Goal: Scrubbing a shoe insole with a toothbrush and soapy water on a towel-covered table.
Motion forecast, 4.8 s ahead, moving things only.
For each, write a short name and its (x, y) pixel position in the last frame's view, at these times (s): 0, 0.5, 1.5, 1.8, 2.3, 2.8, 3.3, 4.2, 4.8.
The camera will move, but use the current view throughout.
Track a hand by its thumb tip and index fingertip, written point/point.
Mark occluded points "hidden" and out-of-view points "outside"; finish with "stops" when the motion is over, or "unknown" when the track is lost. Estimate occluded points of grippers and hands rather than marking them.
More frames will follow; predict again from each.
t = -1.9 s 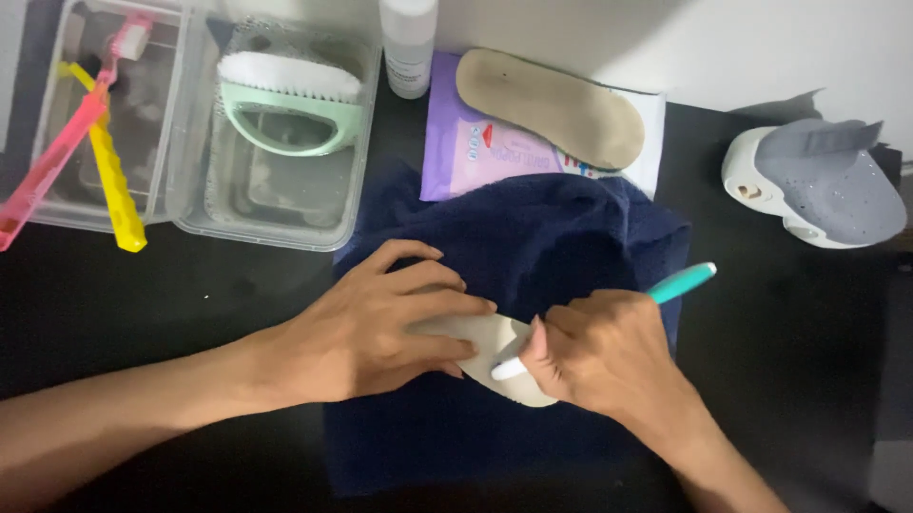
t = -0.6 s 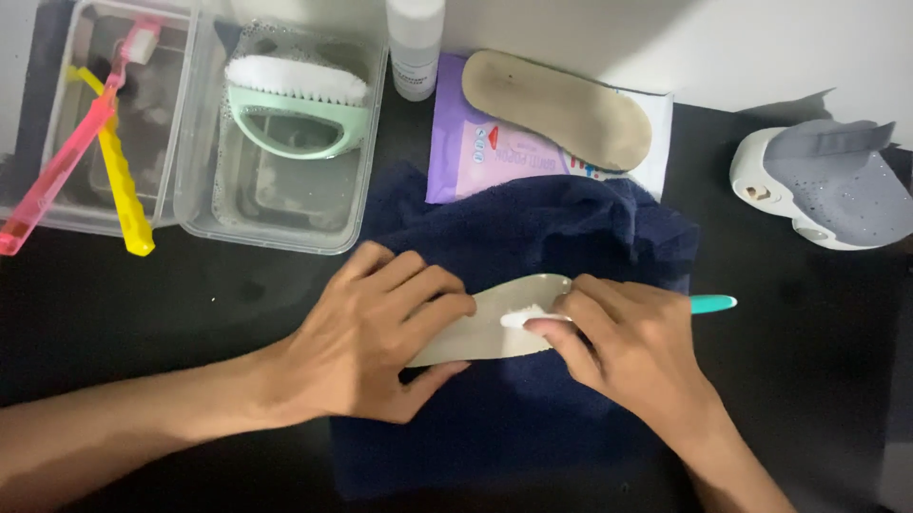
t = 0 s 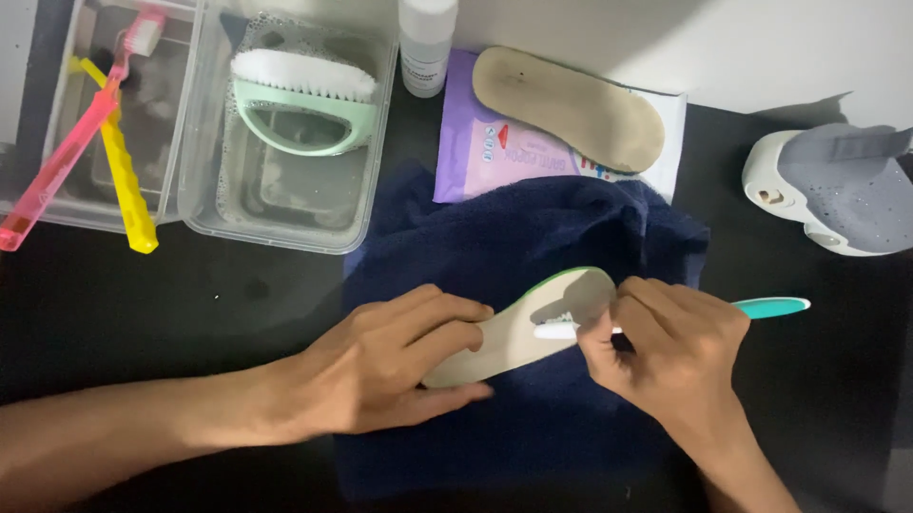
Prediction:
teal and white toothbrush: (671, 319) (637, 338) (587, 349) (625, 319) (630, 311) (625, 329) (639, 332) (696, 323) (644, 351)
cream insole with green edge: (519, 329) (527, 330) (534, 324) (531, 330) (531, 331) (536, 329) stops
left hand: (489, 392)/(474, 343) (486, 420)/(478, 349) (485, 407)/(476, 356) (483, 403)/(477, 352) (472, 396)/(474, 350) (474, 390)/(471, 369) (478, 386)/(463, 369) (475, 385)/(463, 362) (476, 384)/(469, 363)
right hand: (599, 298)/(628, 337) (562, 323)/(583, 354) (504, 360)/(534, 383) (552, 300)/(584, 348) (553, 302)/(577, 324) (547, 309)/(574, 351) (566, 302)/(590, 351) (625, 303)/(642, 334) (561, 345)/(598, 383)

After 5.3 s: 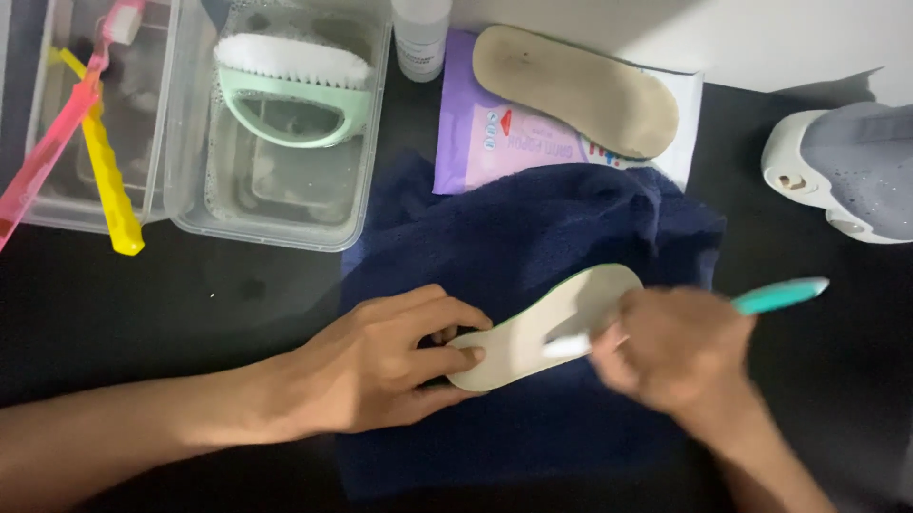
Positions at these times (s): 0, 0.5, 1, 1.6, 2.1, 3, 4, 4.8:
teal and white toothbrush: (685, 316) (695, 303) (743, 282) (687, 307) (737, 283) (751, 278) (587, 342) (639, 325)
left hand: (481, 378)/(474, 362) (482, 380)/(473, 361) (477, 384)/(474, 362) (482, 381)/(472, 363) (479, 383)/(477, 362) (482, 377)/(478, 359) (487, 378)/(488, 342) (486, 380)/(501, 334)
right hand: (611, 316)/(635, 343) (627, 302)/(656, 339) (684, 263)/(694, 305) (627, 304)/(653, 350) (677, 274)/(701, 320) (670, 251)/(689, 300) (489, 344)/(527, 375) (534, 338)/(567, 354)

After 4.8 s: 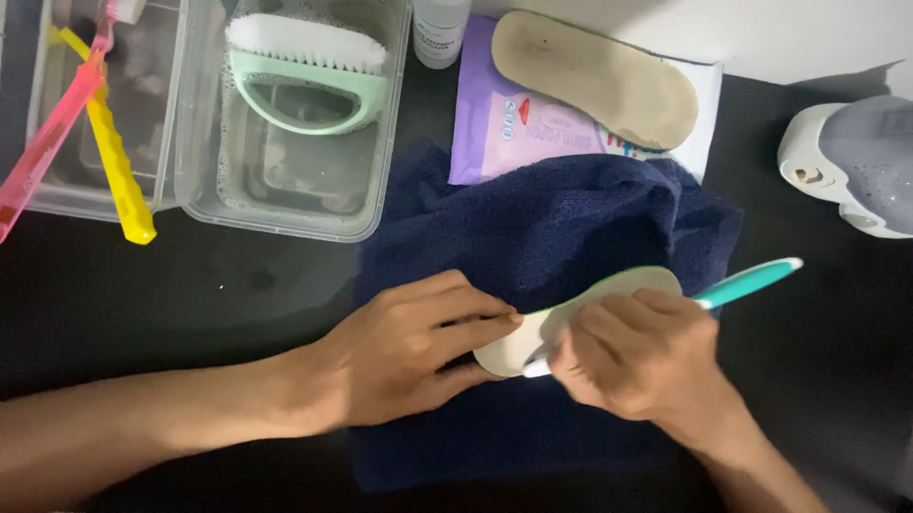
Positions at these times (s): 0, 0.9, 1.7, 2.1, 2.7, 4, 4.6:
teal and white toothbrush: (662, 316) (625, 325) (623, 335) (636, 337) (733, 310) (761, 289) (799, 267)
left hand: (503, 372)/(520, 326) (506, 373)/(523, 334) (502, 364)/(518, 335) (503, 366)/(518, 329) (505, 361)/(488, 362) (518, 383)/(500, 383) (514, 385)/(496, 385)
right hand: (554, 329)/(585, 346) (541, 311)/(575, 348) (543, 337)/(576, 360) (543, 339)/(588, 375) (632, 299)/(683, 359) (657, 275)/(679, 286) (704, 230)/(705, 247)

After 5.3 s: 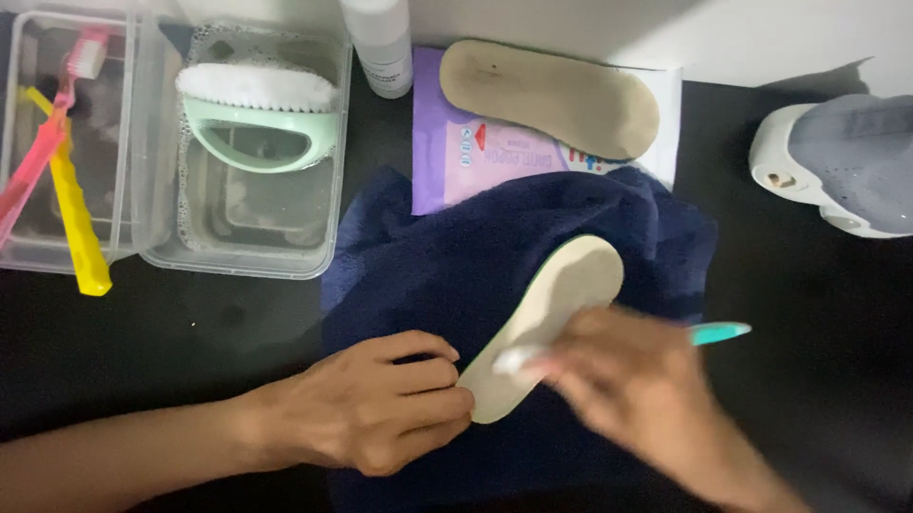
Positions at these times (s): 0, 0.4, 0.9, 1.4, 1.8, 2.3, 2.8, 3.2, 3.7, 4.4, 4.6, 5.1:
teal and white toothbrush: (622, 346) (742, 285) (694, 292) (615, 371) (743, 281) (604, 390) (744, 290) (641, 355) (669, 327) (698, 319) (604, 370) (703, 293)
cream insole with green edge: (542, 328) (544, 335) (539, 333) (544, 337) (540, 345) (536, 343) (535, 338) (534, 334) (531, 331) (526, 327) stops
left hand: (473, 418)/(454, 416) (477, 409)/(449, 414) (471, 412)/(439, 420) (470, 407)/(455, 414) (463, 418)/(442, 422) (472, 418)/(453, 423) (472, 416)/(444, 423) (472, 419)/(442, 426) (478, 413)/(443, 423) (474, 415)/(453, 417) (469, 420)/(451, 424) (459, 419)/(418, 441)
right hand: (541, 369)/(530, 369) (649, 251)/(643, 257) (623, 278)/(647, 310) (503, 384)/(558, 397) (637, 230)/(671, 264) (492, 405)/(545, 417) (640, 241)/(678, 285) (533, 368)/(560, 372) (569, 337)/(601, 350) (595, 309)/(640, 337) (499, 401)/(536, 404) (602, 270)/(649, 295)

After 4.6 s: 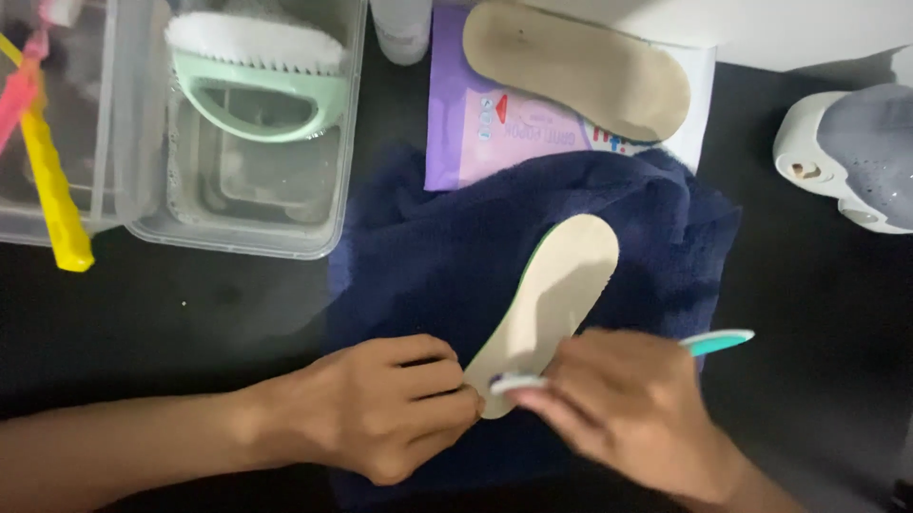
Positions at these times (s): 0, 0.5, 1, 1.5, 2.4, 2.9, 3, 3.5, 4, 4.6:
teal and white toothbrush: (622, 361) (726, 283) (734, 244) (672, 280) (707, 254) (673, 292) (723, 241) (616, 381) (716, 313) (739, 299)
cream insole with green edge: (542, 315) (537, 320) (534, 320) (531, 323) (534, 346) (530, 341) (531, 341) (533, 332) (528, 335) (526, 339)
left hand: (483, 411)/(462, 414) (472, 410)/(426, 431) (468, 418)/(435, 432) (458, 422)/(421, 442) (484, 442)/(445, 441) (477, 443)/(442, 445) (482, 441)/(442, 446) (492, 428)/(467, 432) (491, 431)/(461, 433) (489, 444)/(462, 440)
right hand: (512, 390)/(548, 393) (620, 256)/(666, 284) (629, 205)/(674, 241) (565, 274)/(622, 305) (592, 217)/(635, 257) (554, 298)/(612, 319) (603, 207)/(654, 249) (498, 417)/(562, 432) (591, 318)/(641, 337) (610, 255)/(647, 293)

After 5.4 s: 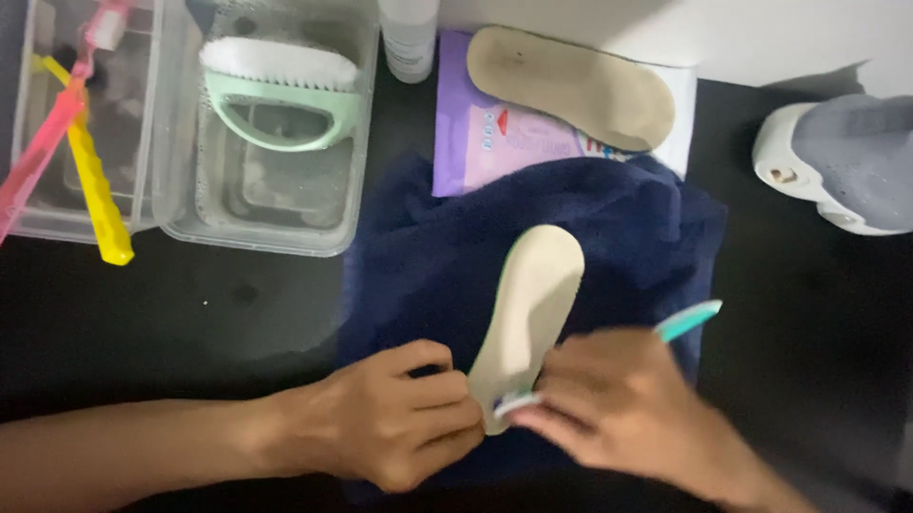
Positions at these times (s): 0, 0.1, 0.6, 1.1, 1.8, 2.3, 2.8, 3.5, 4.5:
teal and white toothbrush: (608, 358) (616, 344) (604, 337) (691, 253) (698, 261) (735, 286) (632, 338) (619, 326) (651, 315)
cream insole with green edge: (526, 326) (526, 322) (523, 330) (525, 339) (537, 357) (551, 300) (555, 299) (553, 296) (554, 304)
left hand: (488, 423)/(477, 422) (489, 417)/(465, 418) (492, 434)/(459, 438) (491, 435)/(462, 436) (484, 452)/(458, 446) (484, 369)/(462, 378) (481, 365)/(469, 373) (482, 369)/(457, 379) (471, 365)/(464, 378)
right hand: (504, 409)/(550, 408) (512, 387)/(548, 388) (514, 373)/(560, 389) (592, 218)/(625, 251) (600, 232)/(624, 261) (617, 268)/(656, 300) (528, 344)/(567, 363) (497, 340)/(534, 348) (561, 307)/(589, 318)

